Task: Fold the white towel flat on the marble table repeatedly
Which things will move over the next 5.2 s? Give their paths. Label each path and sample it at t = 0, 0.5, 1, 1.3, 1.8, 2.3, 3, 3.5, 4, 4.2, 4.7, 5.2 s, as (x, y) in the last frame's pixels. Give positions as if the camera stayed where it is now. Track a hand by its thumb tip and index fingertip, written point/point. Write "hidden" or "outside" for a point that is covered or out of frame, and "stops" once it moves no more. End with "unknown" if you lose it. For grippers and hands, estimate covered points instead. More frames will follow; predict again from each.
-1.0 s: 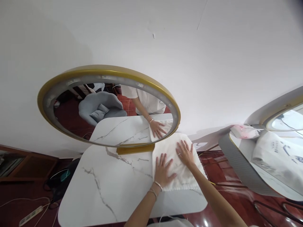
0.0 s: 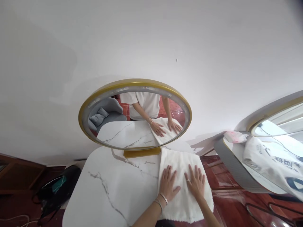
white towel: (184, 184) (150, 189) (142, 190) (155, 187) (130, 192) (136, 190) (116, 199) (108, 178) (109, 170) (108, 176) (103, 196) (109, 171)
left hand: (182, 188)/(178, 171) (146, 188)/(146, 175) (135, 189)/(134, 176) (148, 187)/(148, 174) (123, 193)/(124, 180) (129, 189)/(130, 177) (108, 209)/(109, 195) (104, 165)/(103, 159) (106, 156)/(104, 149) (103, 162)/(102, 155) (100, 213)/(92, 203) (105, 177)/(101, 167)
right hand: (187, 174)/(191, 165) (153, 174)/(156, 166) (147, 177)/(146, 168) (159, 174)/(160, 165) (136, 178)/(137, 169) (142, 178)/(144, 170) (123, 188)/(124, 178) (111, 166)/(113, 157) (113, 155)/(114, 148) (110, 161)/(109, 152) (106, 185)/(106, 176) (111, 154)/(110, 147)

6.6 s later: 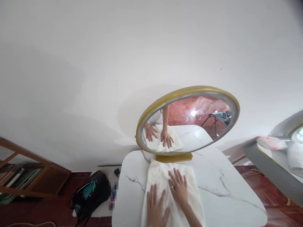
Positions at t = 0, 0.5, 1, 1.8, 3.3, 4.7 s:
white towel: (170, 194) (163, 198) (198, 192) (203, 193) (211, 130) (206, 123)
left hand: (165, 208)/(164, 191) (160, 216)/(157, 200) (195, 211)/(191, 194) (179, 169)/(179, 168) (190, 132)/(191, 123) (192, 115)/(193, 115)
right hand: (171, 181)/(169, 172) (168, 192)/(160, 183) (197, 183)/(191, 175) (217, 174)/(215, 172) (225, 128)/(236, 123) (218, 121)/(214, 121)

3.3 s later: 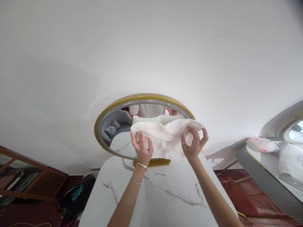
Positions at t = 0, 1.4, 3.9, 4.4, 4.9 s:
white towel: (167, 137) (161, 130) (167, 133) (166, 160) (156, 129)
left hand: (149, 139)/(143, 132) (148, 122)/(149, 123) (156, 122)/(162, 121) (157, 157)/(160, 159) (143, 120)/(147, 118)
right hand: (184, 135)/(191, 129) (176, 127)/(173, 127) (174, 127)/(175, 126) unknown

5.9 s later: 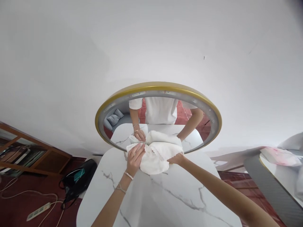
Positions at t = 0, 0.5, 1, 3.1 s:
white towel: (155, 156) (155, 161) (149, 137) (140, 137)
left hand: (142, 153)/(147, 151) (145, 159)/(143, 155) (135, 135)/(135, 130) (126, 130)/(129, 131)

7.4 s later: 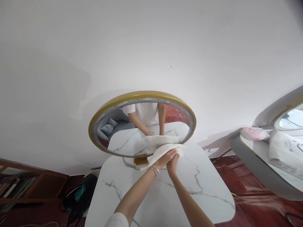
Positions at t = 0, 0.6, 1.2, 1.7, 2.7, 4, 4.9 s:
white towel: (162, 154) (167, 153) (138, 173) (158, 202) (157, 198) (177, 177) (204, 173)
left hand: (171, 153)/(177, 153) (173, 154)/(178, 154) (135, 166)/(138, 165) (149, 180)/(150, 179) (151, 176)/(154, 174) (143, 167)/(141, 169) (165, 161)/(162, 153)
right hand: (170, 155)/(170, 151) (173, 153)/(174, 155) (145, 169)/(140, 166) (167, 178)/(168, 179) (171, 167)/(173, 171) (212, 163)/(210, 162) (242, 148)/(236, 149)

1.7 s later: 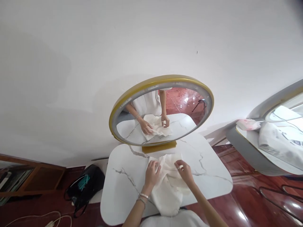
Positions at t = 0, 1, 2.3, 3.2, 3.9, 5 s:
white towel: (168, 183) (166, 181) (194, 159) (221, 154) (231, 177) (199, 168)
left hand: (159, 166)/(160, 165) (160, 162)/(162, 160) (163, 151)/(159, 154) (188, 144)/(182, 138) (186, 145)/(183, 145) (190, 150)/(187, 142)
right hand: (175, 163)/(175, 164) (177, 154)/(179, 157) (225, 146)/(221, 146) (253, 132)/(246, 134) (252, 134)/(247, 131) (197, 150)/(196, 143)

